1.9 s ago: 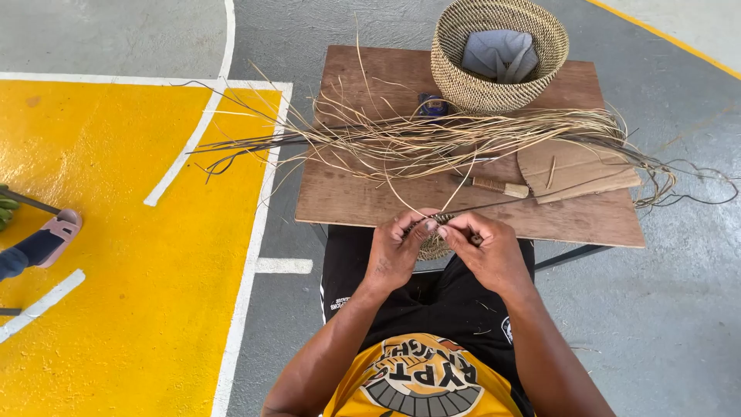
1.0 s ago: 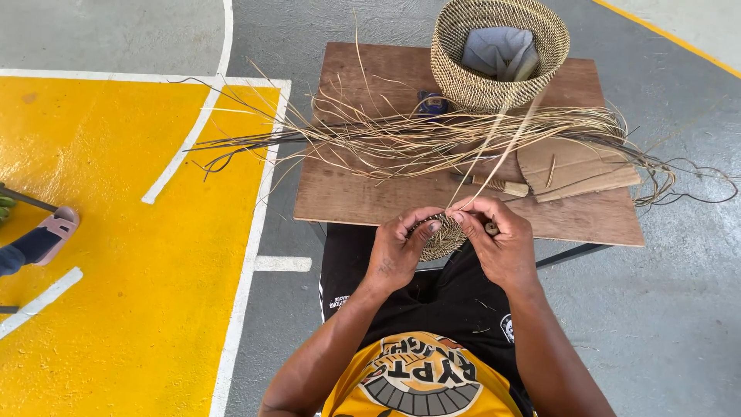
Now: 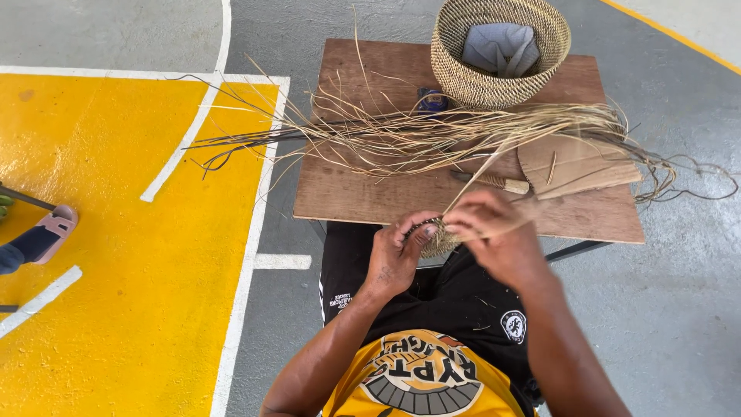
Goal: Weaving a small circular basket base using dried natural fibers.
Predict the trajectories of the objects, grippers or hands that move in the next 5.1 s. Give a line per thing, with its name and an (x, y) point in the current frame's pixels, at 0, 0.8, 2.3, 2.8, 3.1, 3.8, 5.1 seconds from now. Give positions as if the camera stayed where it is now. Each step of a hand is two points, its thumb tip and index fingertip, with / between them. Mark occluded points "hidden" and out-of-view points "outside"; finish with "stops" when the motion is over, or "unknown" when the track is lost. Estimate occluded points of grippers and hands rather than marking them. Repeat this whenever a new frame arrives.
small woven basket base: (437, 239) (437, 236) (428, 222) (432, 229) (424, 227) (433, 235) (441, 238)
blue-handled awl: (501, 207) (530, 162) hidden hidden hidden hidden (616, 205)
light weaving fiber strand: (484, 168) (462, 194) (437, 191) (449, 262) (419, 248) (393, 205) (490, 165)
left hand: (434, 230)/(439, 218) (424, 234)/(427, 230) (418, 227)/(410, 218) (416, 237)/(426, 219) (422, 231)/(419, 223) (436, 234)/(434, 230) (438, 232)/(431, 230)
right hand: (454, 221)/(457, 212) (496, 174)/(494, 173) (450, 227)/(457, 216) (457, 223)/(459, 212) (451, 219)/(454, 202) (435, 199)/(462, 213) (663, 156)/(646, 155)

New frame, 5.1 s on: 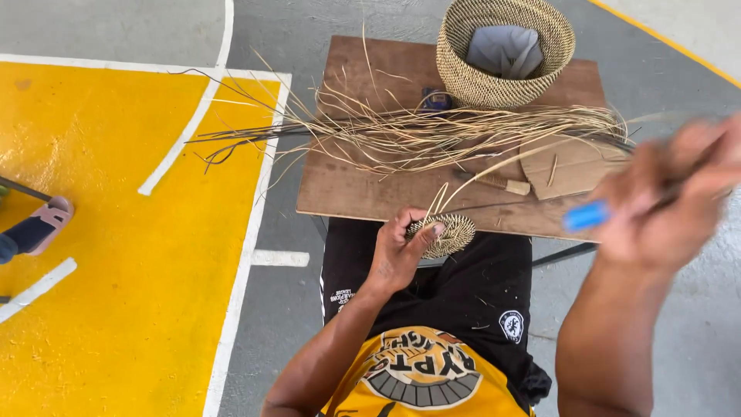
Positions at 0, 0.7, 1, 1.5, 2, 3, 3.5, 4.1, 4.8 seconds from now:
blue-handled awl: (619, 207) (493, 232) (491, 221) (489, 206) (487, 206) (506, 204) (475, 215) (534, 203) (617, 186)
light weaving fiber strand: (498, 164) (480, 171) (460, 176) (448, 202) (452, 178) (420, 280) (490, 273) (433, 240) (482, 188)
right hand: (668, 161)/(652, 160) (458, 218)/(459, 207) (447, 224)/(450, 213) (457, 198)/(473, 206) (449, 204)/(445, 196) (470, 199)/(472, 197) (452, 221)/(447, 212) (463, 209)/(460, 204) (608, 126)/(598, 136)

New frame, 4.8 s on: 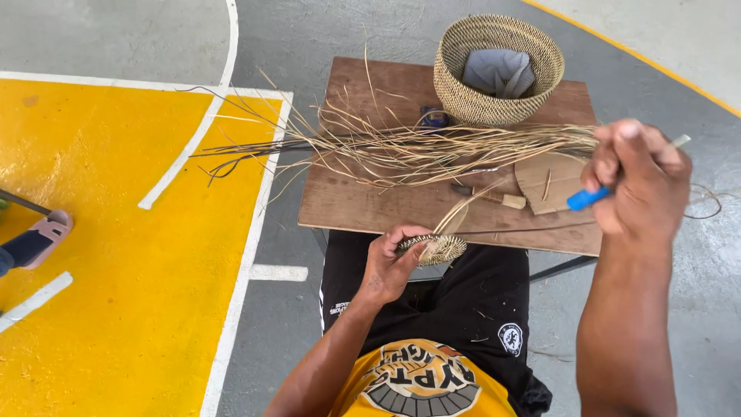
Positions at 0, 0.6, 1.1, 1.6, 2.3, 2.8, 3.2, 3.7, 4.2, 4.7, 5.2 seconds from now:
small woven basket base: (435, 248) (433, 232) (428, 237) (427, 241) (424, 234) (438, 244) stops
blue-handled awl: (604, 191) (487, 224) (486, 262) (476, 234) hidden hidden hidden hidden hidden hidden hidden
light weaving fiber strand: (475, 197) (467, 258) (432, 208) (448, 194) (438, 227) (456, 204) (464, 203) (448, 219) (419, 275) (489, 351) (426, 287)
left hand: (428, 244)/(429, 233) (430, 243)/(430, 228) (425, 231)/(422, 218) (423, 233)/(424, 220) (421, 238)/(422, 228) (428, 245)/(426, 235) (428, 248)/(427, 238) (429, 244)/(429, 239) (422, 243)/(426, 226) (430, 250)/(433, 239) (429, 250)/(432, 240)
right hand: (592, 134)/(583, 144) (456, 214)/(452, 201) (495, 247)/(492, 239) (440, 225)/(441, 213) (451, 229)/(446, 220) (485, 173)/(479, 175) (483, 189)/(481, 199) (458, 193)/(483, 211) (457, 217)/(485, 237) (444, 244)/(444, 236) (450, 237)/(445, 225)

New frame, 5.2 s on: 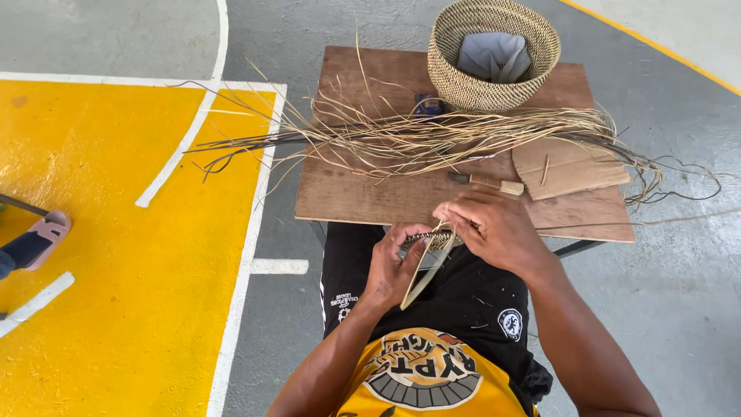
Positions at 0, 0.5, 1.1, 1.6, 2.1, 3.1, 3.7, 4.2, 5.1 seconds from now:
blue-handled awl: hidden (509, 244) (488, 229) hidden hidden hidden hidden hidden hidden
light weaving fiber strand: (423, 280) (440, 207) (448, 188) (440, 199) (436, 214) (439, 215) (395, 205) (464, 275) (445, 317)
right hand: (447, 229)/(442, 218) (538, 220)/(528, 195) (450, 221)/(451, 208) (439, 228)/(442, 218) (454, 223)/(452, 212) (448, 208)/(472, 219) (449, 178)/(476, 197) (450, 217)/(451, 213) (448, 234)/(446, 224)

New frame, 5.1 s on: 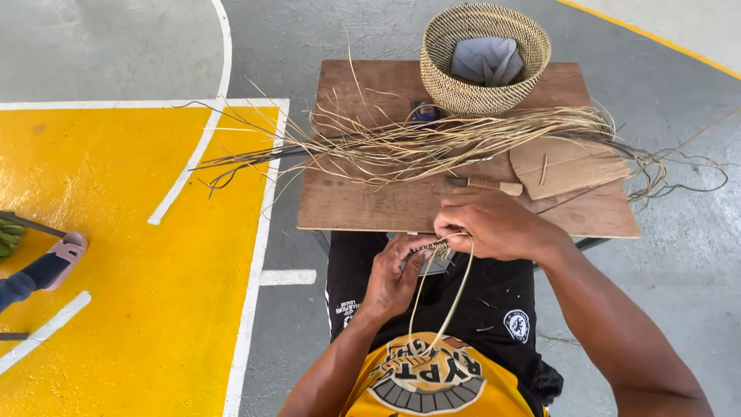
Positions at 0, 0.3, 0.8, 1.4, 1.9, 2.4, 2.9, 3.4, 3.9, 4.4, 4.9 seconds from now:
blue-handled awl: hidden hidden (489, 182) (488, 207) (487, 234) (478, 224) hidden hidden hidden hidden hidden
light weaving fiber strand: (446, 324) (456, 306) (442, 298) (487, 176) (430, 196) (434, 190) (430, 195) (434, 204) (434, 233) (437, 198) (438, 196)
left hand: (427, 252)/(434, 236) (425, 253)/(433, 240) (424, 253)/(429, 238) (420, 252)/(427, 236) (417, 236)/(420, 224) (420, 234)/(421, 221) (420, 235)/(422, 221) (417, 238)/(421, 223) (416, 242)/(420, 231) (412, 242)/(413, 228) (412, 248)/(415, 233)
right hand: (445, 241)/(443, 232) (462, 205)/(458, 202) (462, 204)/(459, 202) (539, 108)/(550, 139) (444, 252)/(439, 216) (442, 215)/(441, 204) (431, 227)/(437, 215) (429, 235)/(434, 226) (440, 219)/(442, 202) (457, 157)/(469, 166) (445, 165)/(467, 176)

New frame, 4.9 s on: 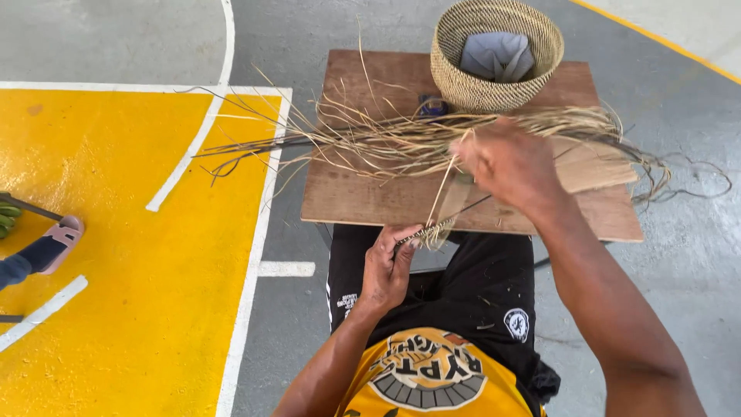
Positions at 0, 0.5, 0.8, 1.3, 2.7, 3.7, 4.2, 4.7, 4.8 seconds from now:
small woven basket base: (425, 236) (425, 233) (427, 244) (424, 244) (417, 223) (412, 215) (418, 219) (419, 230) (417, 229)
blue-handled awl: hidden hidden hidden hidden (530, 216) (469, 254) (490, 249) hidden hidden
light weaving fiber strand: (442, 191) (408, 229) (412, 264) (469, 324) (438, 306) (447, 310) (424, 288) (452, 304) (445, 298)
right hand: (450, 160)/(472, 171) (431, 185)/(458, 200) (415, 209)/(447, 219) (441, 234)/(438, 231) (493, 204)/(495, 198) (470, 208)/(458, 209) (489, 199)/(472, 207) (427, 237)/(441, 219) (427, 236)/(439, 221)

